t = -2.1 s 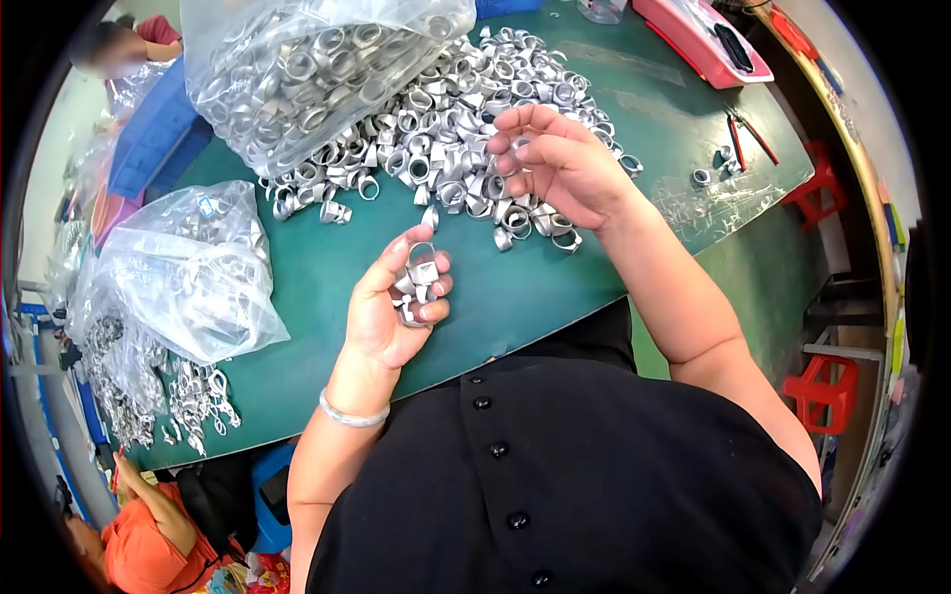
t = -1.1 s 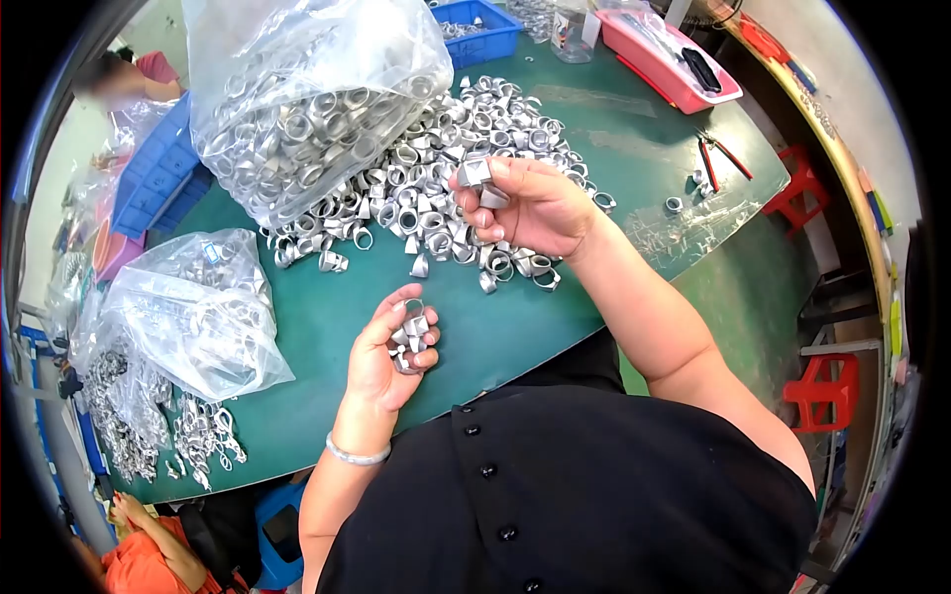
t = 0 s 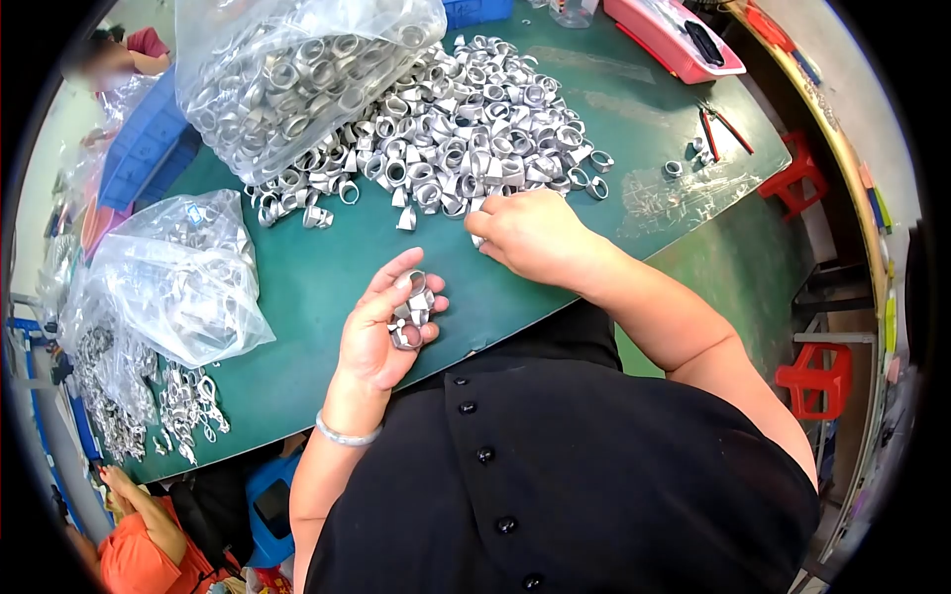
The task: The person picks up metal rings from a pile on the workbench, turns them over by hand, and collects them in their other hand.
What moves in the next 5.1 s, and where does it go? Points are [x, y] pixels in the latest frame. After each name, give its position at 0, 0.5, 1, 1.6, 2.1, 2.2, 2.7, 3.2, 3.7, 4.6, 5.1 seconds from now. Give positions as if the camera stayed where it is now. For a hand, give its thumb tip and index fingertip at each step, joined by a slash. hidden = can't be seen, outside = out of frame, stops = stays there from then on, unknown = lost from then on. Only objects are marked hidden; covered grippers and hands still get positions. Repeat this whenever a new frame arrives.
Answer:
bunch of silver metal rings: [412, 310] [414, 313] [414, 313] [412, 316] [411, 321] [409, 322] [399, 326] [354, 330] [335, 332] [323, 343] [255, 371]
small bunch of silver metal rings: [534, 200] [537, 231] hidden hidden [524, 221] [521, 223] [481, 245] [412, 268] [377, 273] [305, 327] hidden
left hand: [403, 277]/[417, 256] [407, 283]/[421, 259] [405, 282]/[420, 260] [402, 284]/[418, 264] [402, 290]/[420, 267] [400, 291]/[418, 269] [372, 296]/[402, 275] [299, 308]/[340, 275] [277, 325]/[312, 283] [258, 329]/[282, 300] [243, 363]/[257, 335]
right hand: [490, 249]/[485, 232] [509, 196]/[508, 209] [516, 182]/[517, 178] [509, 220]/[509, 215] [528, 194]/[512, 198] [521, 200]/[506, 202] [478, 213]/[449, 220] [431, 210]/[379, 235] [403, 210]/[347, 239] [309, 320]/[293, 307] [280, 437]/[235, 398]

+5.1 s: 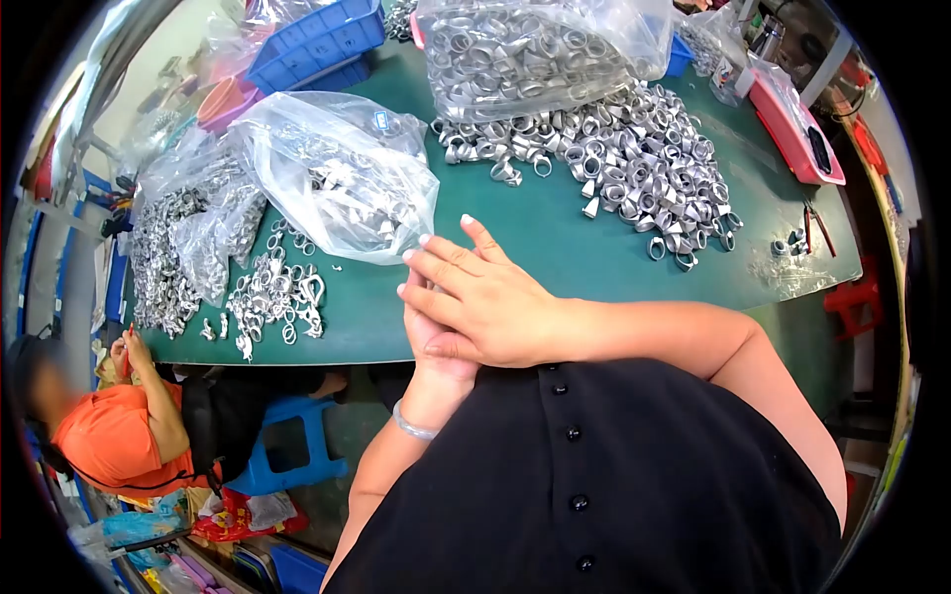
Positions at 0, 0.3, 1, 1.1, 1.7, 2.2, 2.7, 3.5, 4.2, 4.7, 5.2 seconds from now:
bunch of silver metal rings: [415, 279] [365, 281] [337, 146] hidden hidden hidden hidden hidden hidden hidden hidden
clear plastic bag of rings: [345, 175] [339, 167] [349, 148] [351, 140] [357, 167] stops
bunch of silver metal rings: hidden hidden hidden hidden hidden [657, 246] [657, 252] [655, 259] [672, 273] [658, 274] [645, 274]
left hand: [414, 263]/[447, 242] [318, 271]/[344, 243] [311, 104]/[320, 120] [348, 164]/[341, 150] [543, 251]/[552, 221] [666, 259]/[648, 238] [657, 266]/[659, 239] [655, 259]/[659, 242] [649, 223]/[676, 246] [654, 231]/[679, 249] [651, 251]/[660, 252]
right hand: [434, 345]/[406, 288] [426, 263]/[383, 241] [405, 89]/[420, 75] [398, 47]/[410, 35] [708, 219]/[701, 209] [688, 272]/[701, 255] [685, 272]/[693, 251] [696, 259]/[690, 236] [665, 278]/[673, 257] [695, 263]/[697, 250] [715, 263]/[711, 251]

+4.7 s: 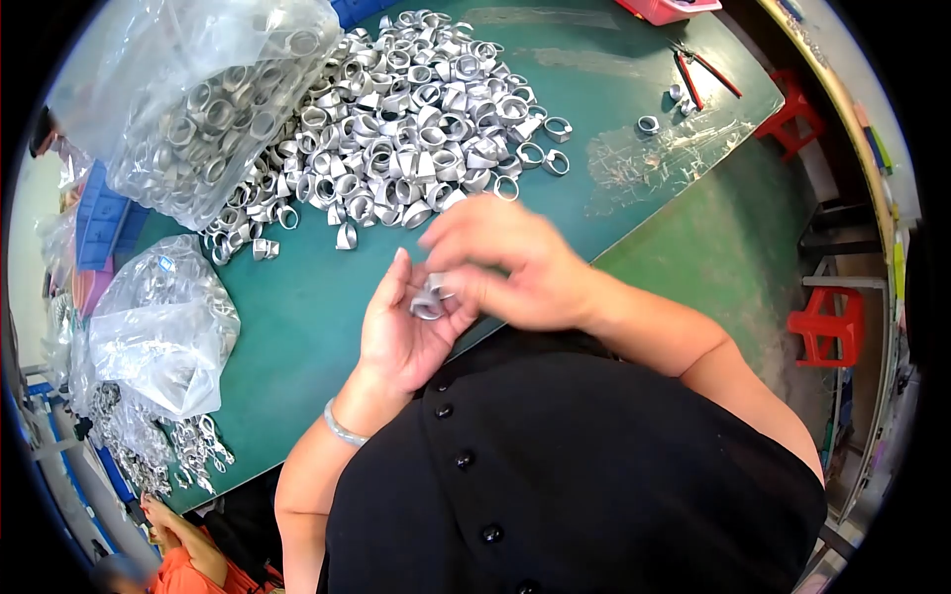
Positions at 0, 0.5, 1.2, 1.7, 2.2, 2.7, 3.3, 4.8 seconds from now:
bunch of silver metal rings: [431, 298] [414, 307] [410, 310] [409, 312] [419, 318] [411, 311] [411, 320] [405, 322]
silver metal ring: [505, 189] [491, 229] [500, 197] hidden hidden hidden hidden hidden
silver metal ring: hidden [453, 220] [453, 220] [452, 220] [467, 260] hidden hidden hidden
left hand: [401, 246]/[453, 242] [407, 276]/[430, 260] [402, 278]/[426, 264] [402, 281]/[425, 267] [409, 283]/[438, 271] [378, 264]/[439, 265] [403, 286]/[420, 273] [396, 289]/[417, 278]
right hand: [455, 277]/[444, 263] [505, 244]/[494, 228] [523, 204]/[504, 193] [463, 225]/[470, 214] [497, 262]/[481, 267] [432, 351]/[405, 338] [473, 215]/[463, 205] [458, 223]/[454, 193]

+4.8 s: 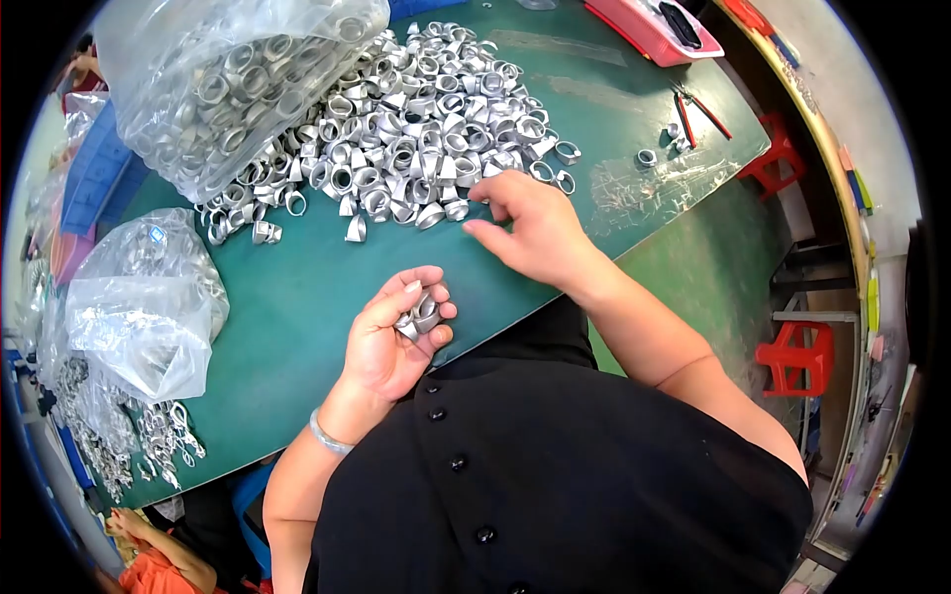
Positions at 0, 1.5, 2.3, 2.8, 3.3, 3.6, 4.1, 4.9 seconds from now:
bunch of silver metal rings: [418, 316] [409, 323] [399, 325] [402, 325] [406, 326] [409, 324] [403, 317] [400, 317]
silver metal ring: [456, 209] [426, 215] [435, 225] [483, 201] hidden hidden hidden hidden
silver metal ring: hidden hidden hidden hidden [433, 167] [466, 190] hidden hidden
left hand: [413, 283]/[433, 274] [396, 287]/[422, 279] [369, 294]/[404, 279] [374, 294]/[407, 280] [379, 300]/[409, 284] [380, 299]/[413, 281] [347, 273]/[400, 252] [367, 296]/[397, 278]
right hand: [476, 226]/[476, 198] [429, 223]/[425, 208] [442, 213]/[446, 219] [499, 166]/[467, 165] [434, 177]/[442, 160] [467, 178]/[447, 187] [400, 332]/[362, 328] [471, 182]/[464, 172]

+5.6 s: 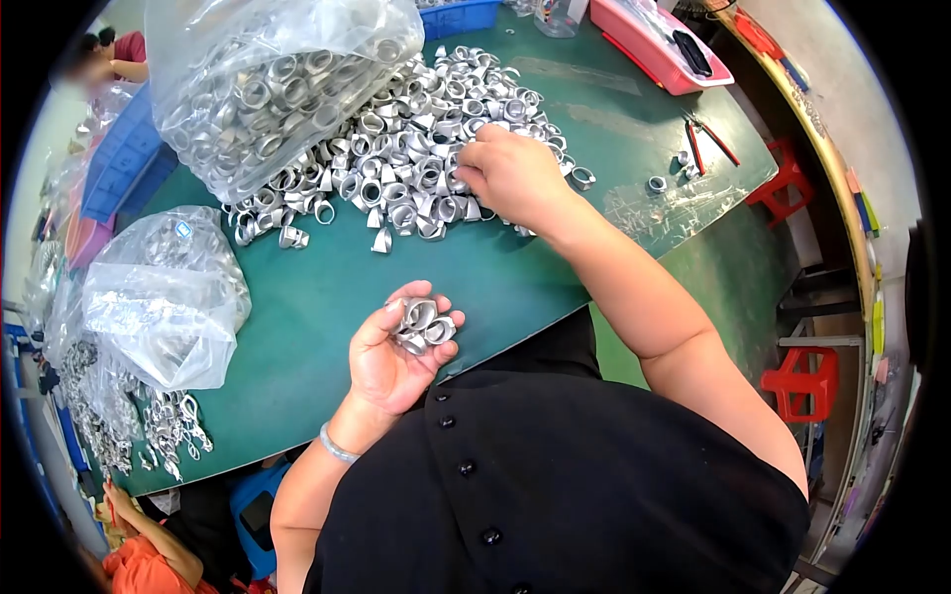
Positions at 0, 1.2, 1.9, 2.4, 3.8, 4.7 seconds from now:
silver metal ring: hidden hidden [530, 168] hidden [572, 182] hidden
left hand: [391, 301]/[422, 287] [360, 283]/[403, 269] [376, 287]/[417, 282] [378, 286]/[417, 282] [379, 291]/[418, 284] [365, 283]/[400, 269]
right hand: [465, 173]/[469, 161] [404, 332]/[383, 311] [529, 163]/[505, 165] [487, 155]/[477, 132] [586, 150]/[551, 128] [421, 216]/[412, 196]

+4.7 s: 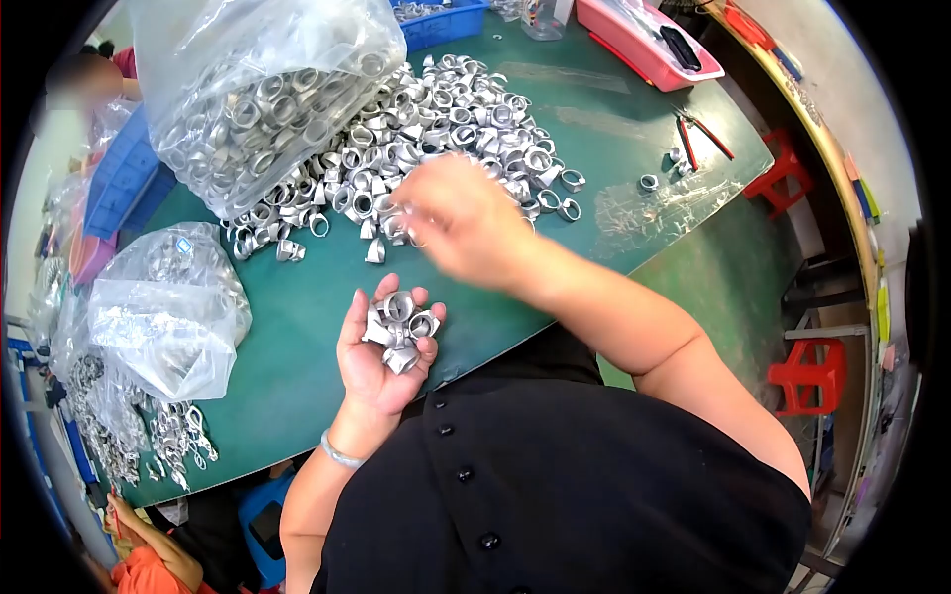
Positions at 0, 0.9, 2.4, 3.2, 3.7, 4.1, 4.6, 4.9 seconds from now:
bunch of silver metal rings: [400, 328] [399, 338] [417, 344] [397, 332] stops
silver metal ring: hidden [509, 174] [554, 268] hidden hidden hidden hidden hidden
silver metal ring: hidden hidden hidden [500, 219] [516, 224] [519, 208] hidden hidden
left hand: [358, 293]/[391, 278] [364, 300]/[397, 285] [382, 304]/[418, 289] [358, 302]/[385, 278] [361, 306]/[389, 283] stops
right hand: [408, 226]/[398, 207] [501, 171]/[488, 157] [558, 250]/[520, 232] [517, 229]/[509, 216] [534, 237]/[522, 220] [543, 203]/[511, 178] [493, 219]/[484, 197] [498, 211]/[494, 201]

